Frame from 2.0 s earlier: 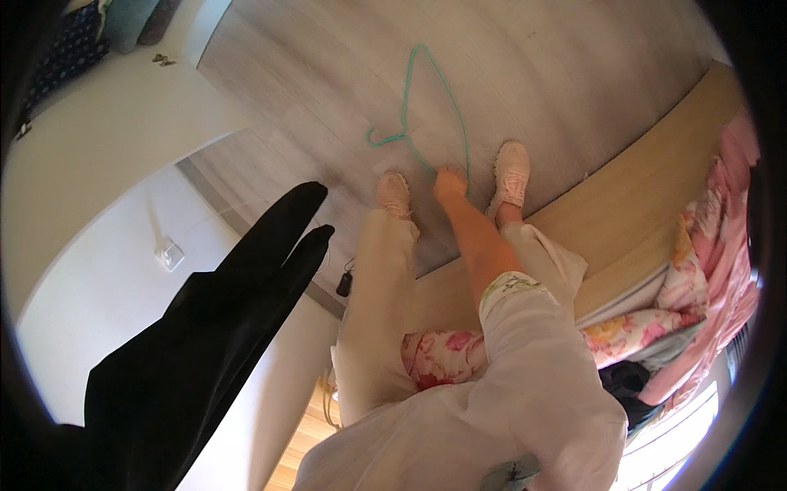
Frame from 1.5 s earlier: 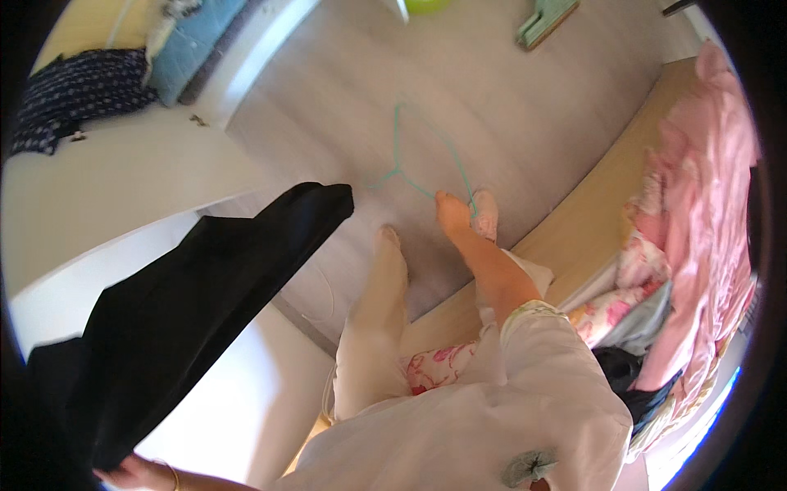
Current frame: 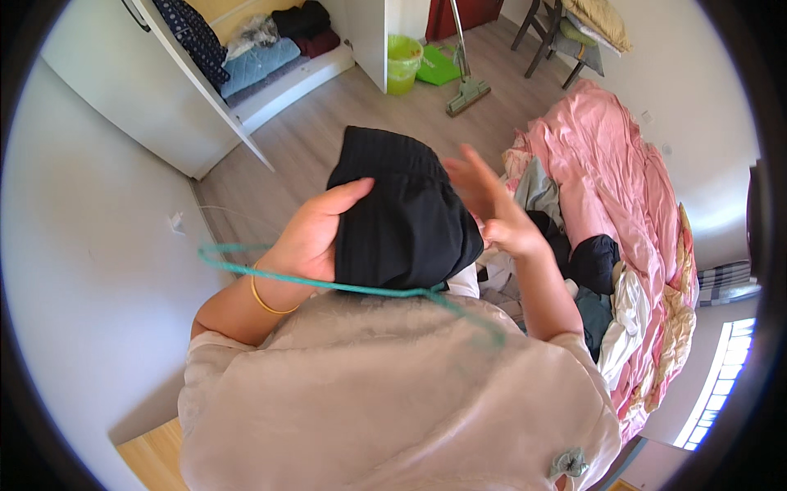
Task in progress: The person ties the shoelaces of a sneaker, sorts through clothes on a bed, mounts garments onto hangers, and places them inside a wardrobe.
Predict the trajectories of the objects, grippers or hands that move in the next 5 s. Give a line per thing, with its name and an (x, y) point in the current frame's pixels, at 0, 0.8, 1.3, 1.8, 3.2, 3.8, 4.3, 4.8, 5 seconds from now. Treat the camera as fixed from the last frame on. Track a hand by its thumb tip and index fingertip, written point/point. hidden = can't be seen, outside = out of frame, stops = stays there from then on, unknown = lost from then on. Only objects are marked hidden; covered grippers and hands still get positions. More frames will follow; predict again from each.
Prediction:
teal wire hanger: (369, 290) (348, 279) (351, 223) (374, 237) (439, 226) (414, 186) outside (367, 27) (440, 57)
plain black trousers: (400, 209) (411, 190) (389, 151) (444, 140) (441, 244) (427, 206) (429, 112) (387, 126) (391, 130)
left hand: (366, 174)/(406, 179) (349, 281)/(359, 245) (271, 179)/(281, 191) (305, 160)/(307, 180) (400, 135)/(440, 155) (430, 42)/(449, 81) unknown
right hand: (485, 236)/(453, 173) (446, 171)/(421, 170) (417, 95)/(404, 92) (535, 46)/(515, 36) (426, 269)/(418, 236) (430, 264)/(452, 219) (493, 158)/(497, 132) (396, 224)/(470, 160) (379, 273)/(405, 175)

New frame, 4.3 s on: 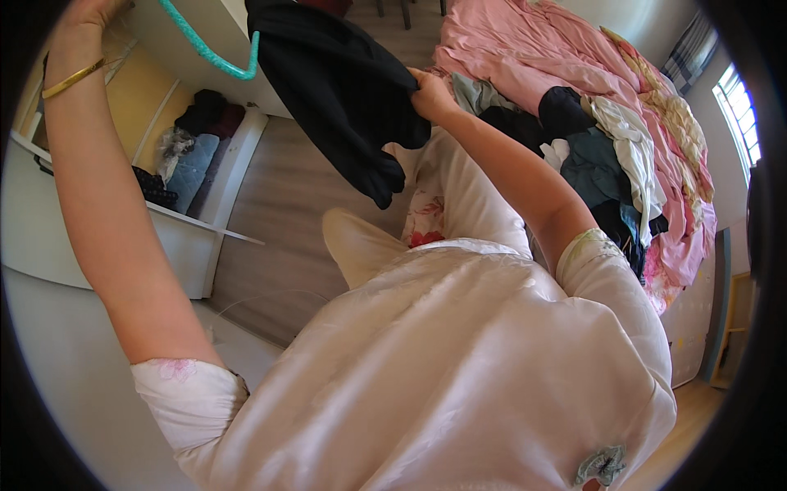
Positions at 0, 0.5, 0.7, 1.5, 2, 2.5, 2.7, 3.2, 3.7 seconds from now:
teal wire hanger: (203, 47) (228, 55) (264, 36) (602, 130) (578, 196) (573, 192) stops
plain black trousers: (338, 92) (319, 123) (322, 119) (522, 133) (483, 180) stops
dark navy garment: (563, 110) (563, 110) (563, 110) (563, 110) (563, 110) (571, 96) (571, 21) outside (427, 4)
right hand: (409, 87)/(398, 66) (369, 179)/(388, 94) (376, 209)/(346, 136) (613, 204)/(600, 215) (586, 207)/(584, 211) (581, 58)/(583, 62) outside outside outside

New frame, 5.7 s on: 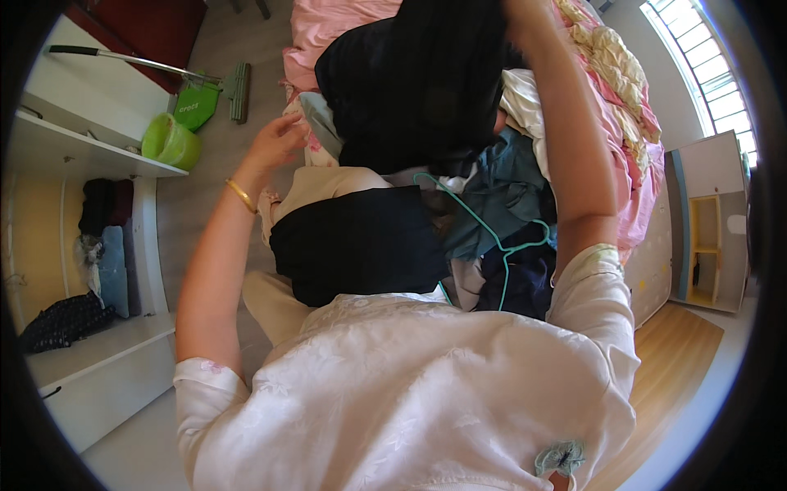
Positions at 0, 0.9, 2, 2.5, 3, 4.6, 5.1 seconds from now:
black trousers with SJ logo: (424, 86) (256, 153) (113, 315) (101, 312) (105, 289) (114, 314) (127, 323)
left hand: (313, 120)/(306, 111) (226, 116)/(271, 95) unknown

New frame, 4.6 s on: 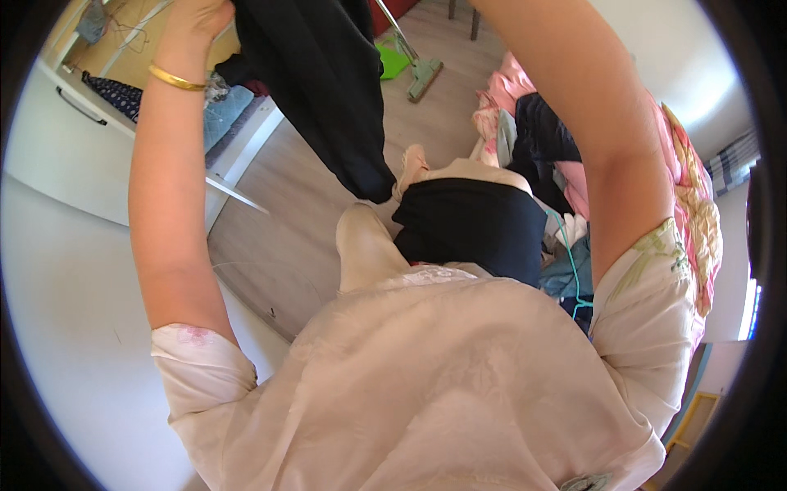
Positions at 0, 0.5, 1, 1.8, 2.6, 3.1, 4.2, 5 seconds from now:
teal wire hanger: (571, 264) (571, 264) (571, 264) (595, 211) (446, 78) (373, 135) (472, 87) (468, 89)
plain black trousers: (470, 231) (470, 231) (470, 231) (462, 178) (393, 212) (390, 235) (420, 178) (404, 208)
black trousers with SJ logo: (320, 86) (380, 67) (366, 100) (226, 145) (404, 110) (417, 163) (423, 104) (434, 138)
right hand: outside (466, 3)/outside (583, 291)/(590, 293) (581, 78)/(566, 71) outside (290, 67)/(282, 89) outside outside

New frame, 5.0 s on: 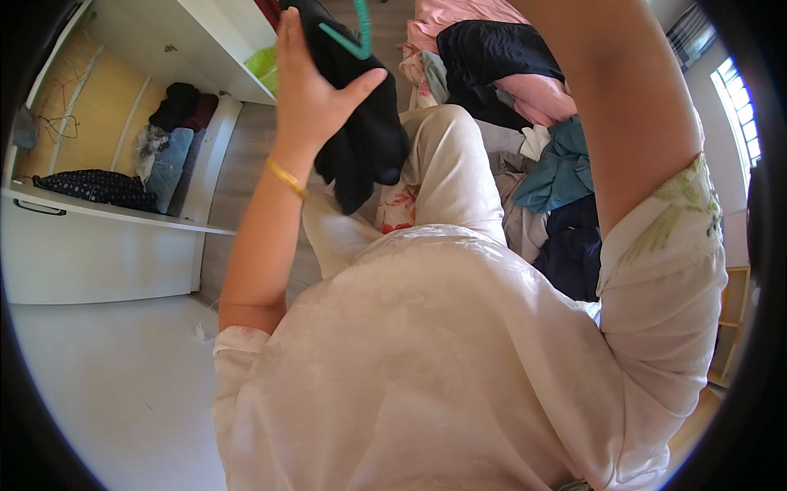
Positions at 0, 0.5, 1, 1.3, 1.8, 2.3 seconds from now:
teal wire hanger: (353, 34) (357, 66) (584, 162) (564, 198) (571, 186) (571, 186)
plain black trousers: (354, 178) (367, 151) (411, 199) (479, 189) stops
black trousers with SJ logo: (350, 98) (356, 86) (456, 135) (452, 137) (434, 131) (434, 131)
black garment: (489, 108) (489, 108) (489, 108) (489, 108) (477, 111) (548, 68)
left hand: (373, 63)/(301, 9) (346, 19)/outside (533, 244)/(552, 234) (524, 203)/(536, 171) (489, 166)/(490, 145) (486, 165)/(487, 148)
right hand: outside outside (618, 144)/(610, 135) (588, 205)/(584, 203) (495, 128)/(504, 110) (570, 65)/(568, 66)

